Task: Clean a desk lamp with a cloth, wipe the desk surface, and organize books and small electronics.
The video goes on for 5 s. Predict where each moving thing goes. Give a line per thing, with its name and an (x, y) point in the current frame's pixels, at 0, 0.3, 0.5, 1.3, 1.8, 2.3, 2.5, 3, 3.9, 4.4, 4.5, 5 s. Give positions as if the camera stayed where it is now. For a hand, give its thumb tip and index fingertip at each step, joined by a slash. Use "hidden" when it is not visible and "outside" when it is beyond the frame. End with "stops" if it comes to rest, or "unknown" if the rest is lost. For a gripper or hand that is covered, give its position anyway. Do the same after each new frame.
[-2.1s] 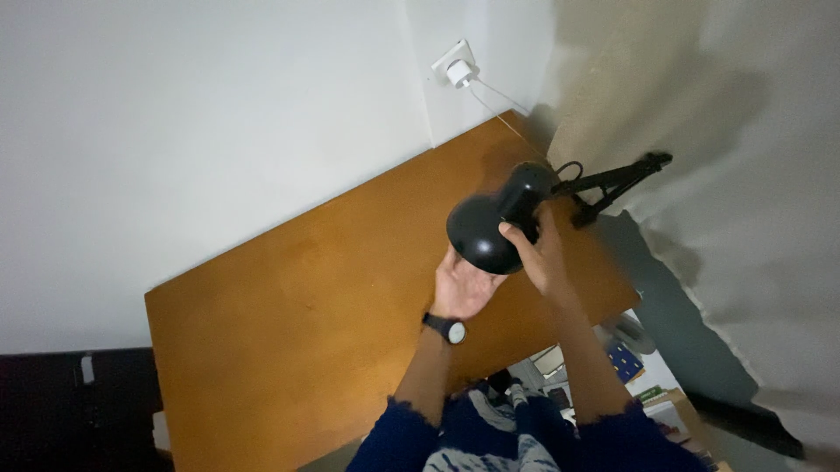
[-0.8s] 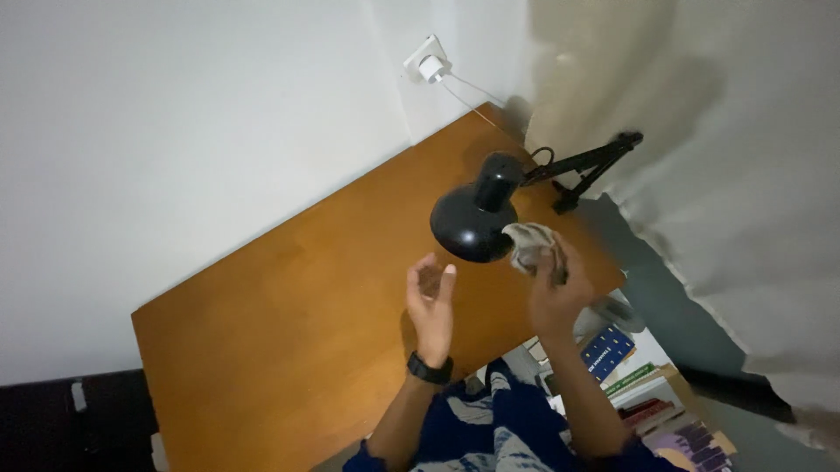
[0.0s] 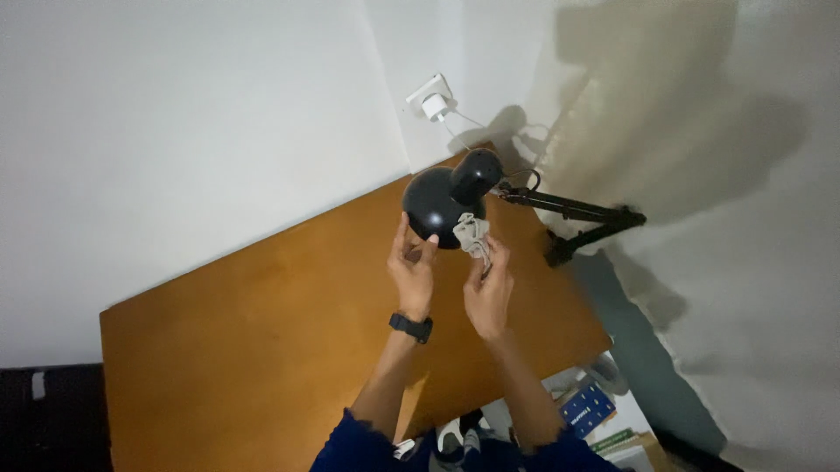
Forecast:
black swing-arm desk lamp: (453, 199) (452, 165) (453, 154) (461, 132) stops
light gray cleaning cloth: (472, 236) (465, 209) (466, 200) (466, 178) (464, 191) (442, 302) (426, 360) (470, 427) (583, 356) (601, 302) (596, 287) (622, 350)
left hand: (434, 238)/(403, 212) (433, 224)/(417, 198) (435, 217)/(419, 186) (447, 192)/(427, 161) (444, 201)/(433, 179) (428, 312)/(431, 309) (413, 367)/(416, 365) (443, 436)/(440, 404) (562, 340)/(548, 342) (579, 333)/(584, 303) (586, 314)/(587, 288) (612, 372)/(595, 350)
right hand: (477, 255)/(488, 235) (471, 231)/(481, 211) (472, 220)/(480, 199) (472, 195)/(480, 177) (474, 205)/(480, 186) (446, 320)/(457, 296) (441, 361)/(434, 358) (501, 418)/(497, 411) (620, 355)/(622, 343) (587, 320)/(597, 300) (596, 306)/(609, 282) (611, 357)/(640, 348)

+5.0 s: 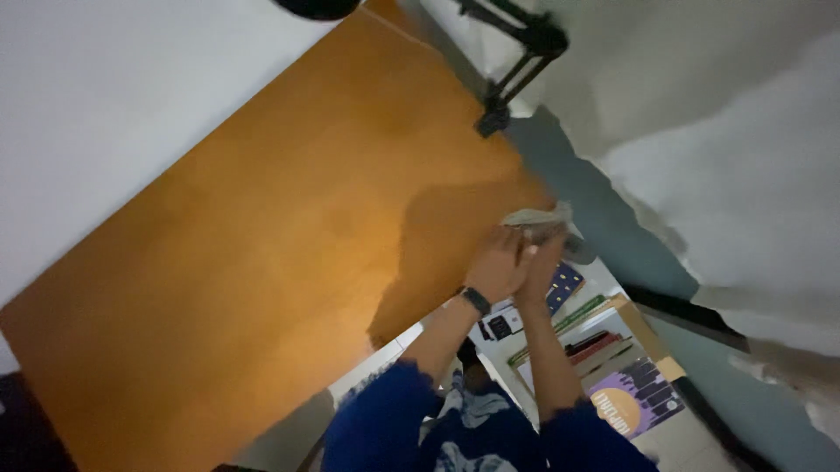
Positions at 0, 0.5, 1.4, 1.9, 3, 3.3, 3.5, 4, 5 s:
light gray cleaning cloth: (538, 226) (436, 292) (390, 124) (282, 27) (483, 217) (480, 248) (442, 263) (350, 237) (253, 96)
left hand: (528, 251)/(513, 233) (436, 332)/(421, 307) (376, 137)/(367, 127) (283, 52)/(272, 43) (474, 253)/(465, 226) (475, 275)/(462, 249) (438, 294)/(423, 269) (342, 260)/(323, 244) (249, 117)/(235, 109)
right hand: (525, 236)/(558, 220) (424, 306)/(442, 280) (389, 147)/(396, 113) (290, 67)/(288, 14) (466, 243)/(489, 216) (460, 263)/(496, 243) (424, 281)/(450, 262) (344, 245)/(354, 215) (252, 121)/(247, 85)

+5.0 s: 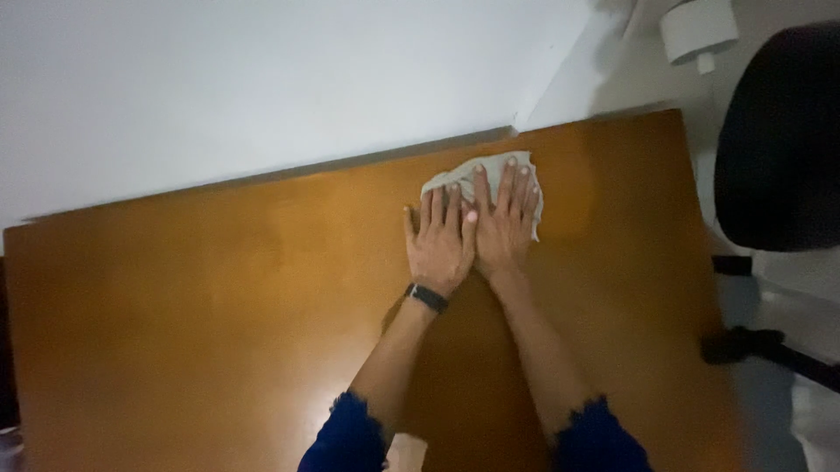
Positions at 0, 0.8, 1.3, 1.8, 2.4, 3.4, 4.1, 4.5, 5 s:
light gray cleaning cloth: (486, 187) outside (440, 436) (406, 218) (380, 277) outside outside (305, 319) (274, 226)
left hand: (472, 216)/(454, 188) outside outside/(408, 432) (398, 243)/(380, 217) (371, 316)/(350, 289) outside outside (298, 356)/(285, 329) (271, 257)/(256, 240)
right hand: (461, 208)/(484, 167) outside (423, 444)/(441, 409) (390, 231)/(408, 194) (365, 302)/(372, 262) outside outside (304, 340)/(303, 307) (271, 250)/(268, 218)

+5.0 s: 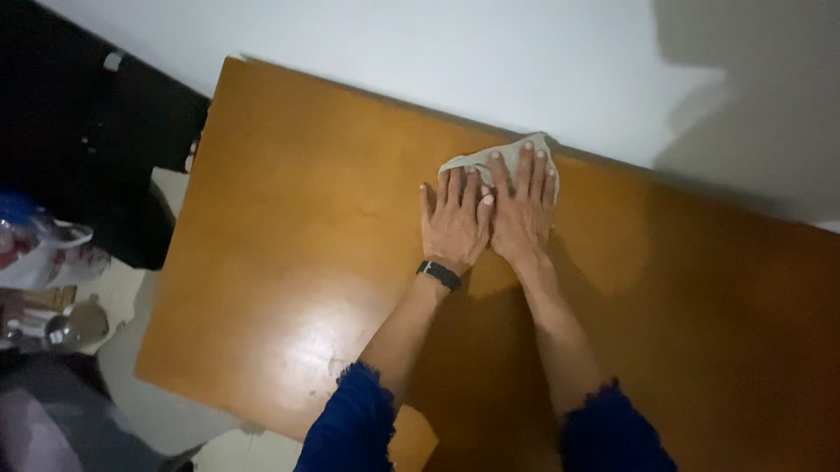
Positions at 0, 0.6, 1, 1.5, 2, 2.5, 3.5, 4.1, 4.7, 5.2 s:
light gray cleaning cloth: (503, 168) (455, 406) outside outside outside outside (410, 256) (335, 214) (302, 454) (278, 399)
left hand: (488, 201)/(469, 173) (443, 461)/(424, 417) outside outside outside outside (388, 285)/(383, 251) (315, 260)/(304, 223) outside/(275, 461) (268, 436)/(255, 404)
right hand: (485, 192)/(497, 155) (439, 430)/(449, 394) outside outside outside outside (402, 271)/(417, 240) (330, 241)/(333, 206) outside/(299, 446) (278, 416)/(279, 382)

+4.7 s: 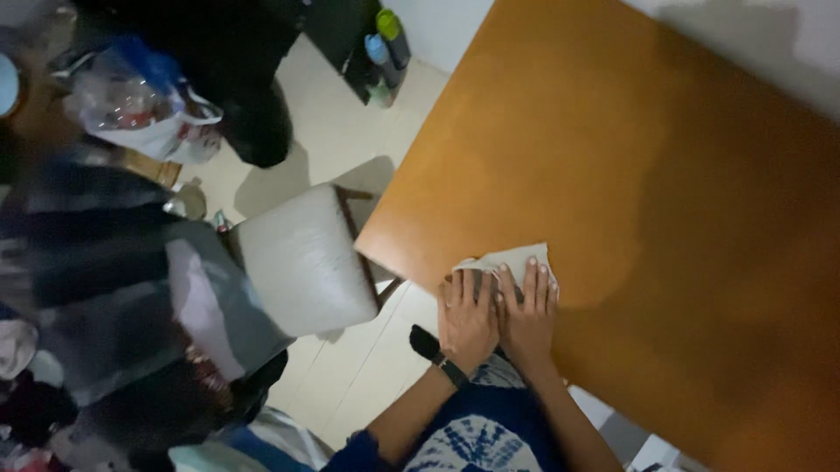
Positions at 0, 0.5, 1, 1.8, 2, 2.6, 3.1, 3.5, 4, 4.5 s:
light gray cleaning cloth: (509, 270) (484, 229) (536, 107) (510, 24) (507, 73) (448, 131) (426, 204) (395, 211) (398, 219) (381, 183)
left hand: (495, 305)/(485, 270) (469, 256)/(461, 229) (510, 136)/(511, 103) (497, 77)/(487, 45) (490, 124)/(481, 93) (436, 188)/(426, 157) (412, 249)/(402, 219) (399, 272)/(383, 236) (398, 251)/(399, 240) (374, 196)/(368, 187)
right hand: (499, 294)/(505, 265) (477, 244)/(487, 217) (525, 122)/(541, 93) (499, 47)/(500, 20) (498, 97)/(500, 67) (437, 152)/(440, 121) (420, 223)/(422, 193) (392, 236)/(385, 208) (396, 246)/(377, 217) (384, 197)/(378, 179)

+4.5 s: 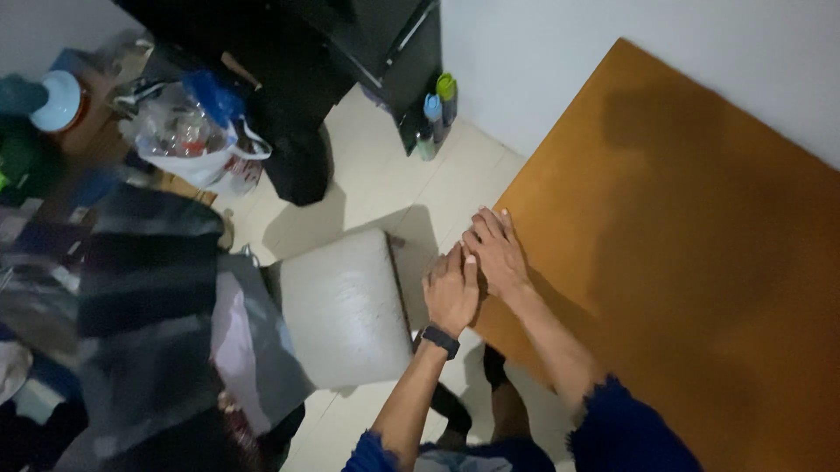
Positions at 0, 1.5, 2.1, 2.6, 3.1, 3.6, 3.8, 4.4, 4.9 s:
light gray cleaning cloth: (472, 243) (543, 179) (599, 117) (533, 248) (456, 364) (474, 404) (539, 467) outside outside
left hand: (467, 260)/(456, 244) (535, 180)/(530, 182) (612, 154)/(599, 133) (551, 307)/(542, 272) (469, 408)/(463, 373) outside/(473, 427) outside outside outside
right hand: (472, 258)/(468, 236) (546, 221)/(544, 183) (605, 150)/(615, 125) (546, 294)/(552, 265) (454, 405)/(476, 376) (468, 438)/(482, 405) outside/(555, 469) outside outside

